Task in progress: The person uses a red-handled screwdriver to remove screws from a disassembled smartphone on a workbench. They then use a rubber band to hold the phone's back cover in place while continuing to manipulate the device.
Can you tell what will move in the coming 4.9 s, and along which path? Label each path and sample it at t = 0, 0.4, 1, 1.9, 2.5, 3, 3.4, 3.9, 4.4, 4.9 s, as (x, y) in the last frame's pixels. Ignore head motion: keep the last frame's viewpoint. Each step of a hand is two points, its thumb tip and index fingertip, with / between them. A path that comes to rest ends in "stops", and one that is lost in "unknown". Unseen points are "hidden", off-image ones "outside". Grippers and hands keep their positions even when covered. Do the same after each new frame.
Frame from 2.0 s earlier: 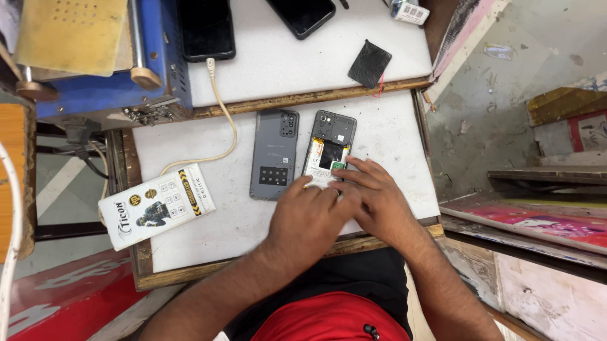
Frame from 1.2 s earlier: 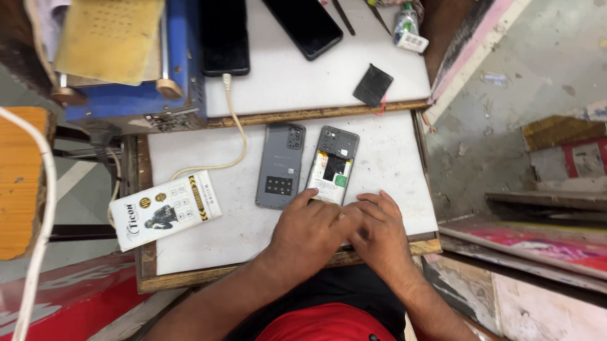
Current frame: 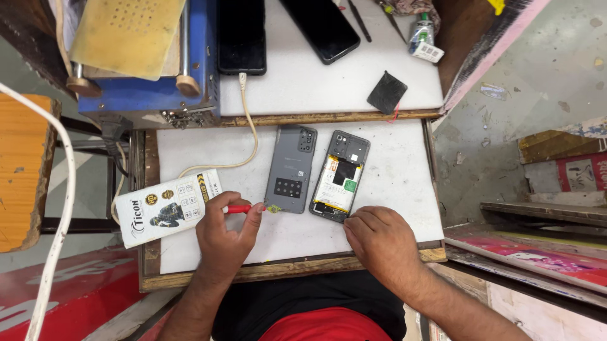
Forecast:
red-handled screwdriver: (249, 208) (249, 212) (246, 212) (245, 212) (245, 212) (245, 212) (246, 212) (245, 211) (238, 209) (231, 212)
left hand: (261, 206)/(236, 196) (263, 211)/(238, 200) (259, 211)/(235, 201) (260, 209)/(235, 199) (258, 210)/(234, 200) (259, 209)/(234, 201) (259, 209)/(235, 199) (260, 209)/(236, 199) (254, 206)/(227, 195) (242, 211)/(215, 193)
right hand: (347, 231)/(349, 222) (351, 223)/(353, 215) (356, 227)/(353, 216) (347, 230)/(349, 221) (348, 222)/(352, 214) (354, 221)/(352, 216) (358, 228)/(349, 213) (352, 224)/(358, 219) (296, 194)/(296, 186) (341, 180)/(337, 173)

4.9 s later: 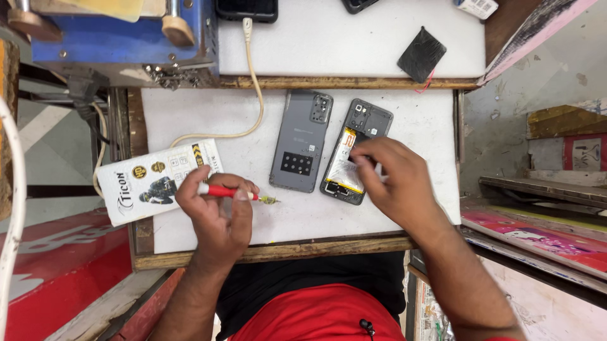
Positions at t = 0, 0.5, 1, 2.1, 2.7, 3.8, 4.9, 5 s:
red-handled screwdriver: (230, 192) (326, 198) (342, 197) (225, 173) (230, 173) (231, 171) (246, 183) (246, 183)
left hand: (243, 191)/(211, 170) (334, 203)/(327, 179) (340, 203)/(340, 188) (240, 171)/(209, 137) (246, 167)/(219, 137) (247, 165)/(220, 133) (292, 192)/(275, 156) (334, 210)/(326, 176)
right hand: (361, 159)/(357, 151) (379, 192)/(372, 184) (376, 193)/(369, 185) (342, 203)/(344, 195) (357, 202)/(342, 190) (346, 200)/(346, 194) (378, 137)/(367, 131) (407, 131)/(395, 125)

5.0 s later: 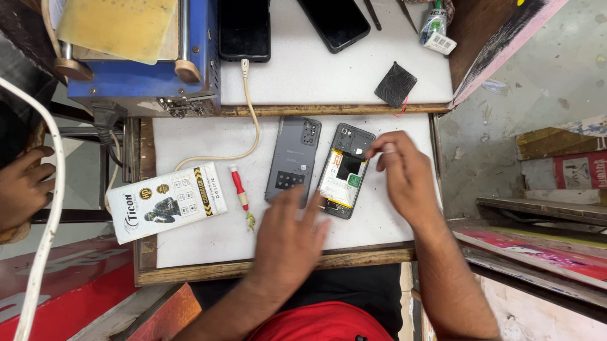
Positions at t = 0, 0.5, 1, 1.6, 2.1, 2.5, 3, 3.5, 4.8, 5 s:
smartphone with exposed battery: (344, 170) (345, 170) (336, 165) (329, 173) (338, 175) (339, 178) (355, 174) (371, 162) stops
left hand: (325, 221)/(315, 190) (347, 209)/(349, 176) (322, 198)/(318, 170) (240, 167)/(231, 150) (290, 93)/(285, 73) (394, 41)/(387, 28) outside (395, 41)/(405, 36) (392, 87)/(395, 73) (406, 93)/(417, 83)
right hand: (385, 149)/(374, 144) (384, 160)/(370, 137) (366, 151)/(378, 114) (328, 152)/(325, 134) (339, 146)/(331, 120) (344, 145)/(328, 125) (368, 133)/(343, 123) (401, 124)/(377, 108) (401, 127)/(389, 110) (397, 127)/(388, 110)

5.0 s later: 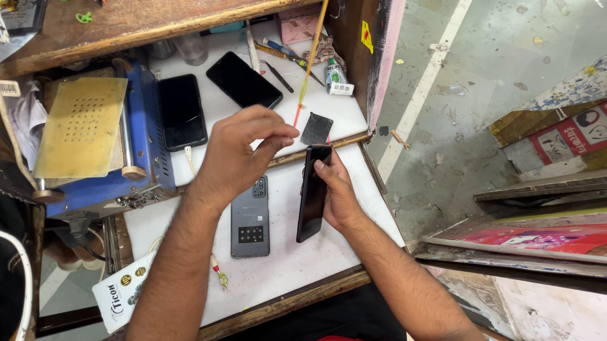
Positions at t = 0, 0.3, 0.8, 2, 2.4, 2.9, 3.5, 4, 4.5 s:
smartphone with exposed battery: (313, 193) (313, 194) (310, 193) (307, 196) (305, 195) (291, 212) (289, 223) stops
yellow rubber band string with red tip: (311, 59) (308, 67) (293, 83) (312, 86) (297, 65) outside outside stops
left hand: (291, 139)/(294, 130) (294, 151)/(301, 145) (281, 166)/(285, 157) (297, 170)/(297, 163) (284, 133)/(283, 128) (259, 188)/(256, 180) (258, 205)/(254, 212) stops
right hand: (316, 162)/(311, 150) (316, 163)/(312, 148) (310, 168)/(311, 151) (312, 163)/(305, 149) (307, 164)/(301, 153) (284, 184)/(282, 172) (277, 200)/(278, 187) stops

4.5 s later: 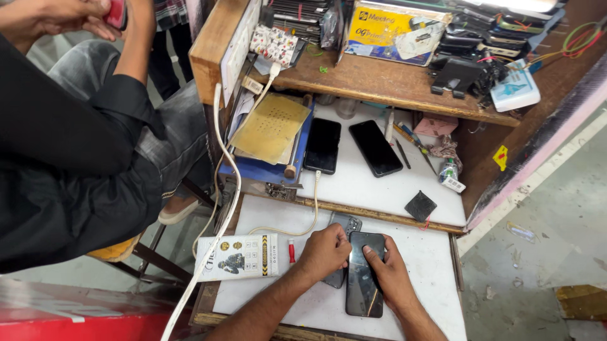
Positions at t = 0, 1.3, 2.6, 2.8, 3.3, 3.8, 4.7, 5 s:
smartphone with exposed battery: (365, 275) (368, 276) (374, 270) (378, 266) (381, 256) (375, 248) (329, 230) (330, 232)
left hand: (348, 244)/(343, 246) (348, 244)/(346, 249) (330, 241)/(336, 238) (333, 239)/(335, 235) (355, 247)/(354, 249) (353, 246)/(347, 238) (339, 226)/(320, 205) (348, 228)/(320, 204)
right hand: (366, 248)/(367, 239) (367, 248)/(366, 239) (378, 243)/(377, 234) (385, 239)/(381, 230) (395, 240)/(397, 231) (397, 255)/(403, 242) (355, 268)/(348, 252) (352, 269)/(347, 256)

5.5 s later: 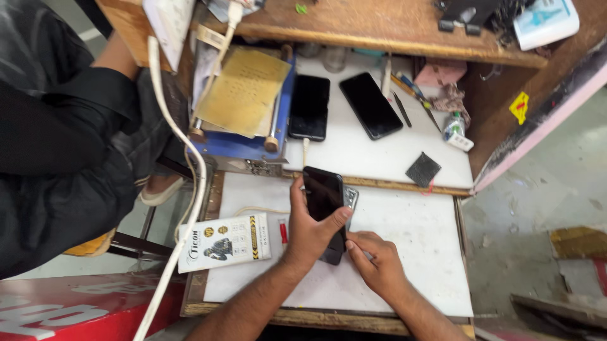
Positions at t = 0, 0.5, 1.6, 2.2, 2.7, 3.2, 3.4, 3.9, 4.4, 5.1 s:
smartphone with exposed battery: (325, 209) (329, 210) (331, 209) (348, 213) (341, 210) (351, 214) (352, 215) (355, 216) (353, 217) (348, 222)
left hand: (349, 210)/(314, 175) (353, 212)/(315, 177) (355, 214)/(317, 178) (369, 227)/(332, 181) (358, 215)/(328, 173) (362, 235)/(338, 179) (361, 236)/(338, 180) (359, 236)/(344, 182) (349, 237)/(345, 184) (335, 238)/(347, 193)
right hand: (349, 245)/(343, 235) (351, 245)/(346, 235) (352, 243)/(347, 233) (363, 236)/(362, 226) (362, 218)/(358, 203) (375, 220)/(368, 208) (378, 218)/(370, 207) (386, 214)/(371, 210) (387, 216)/(368, 214) (374, 230)/(361, 228)

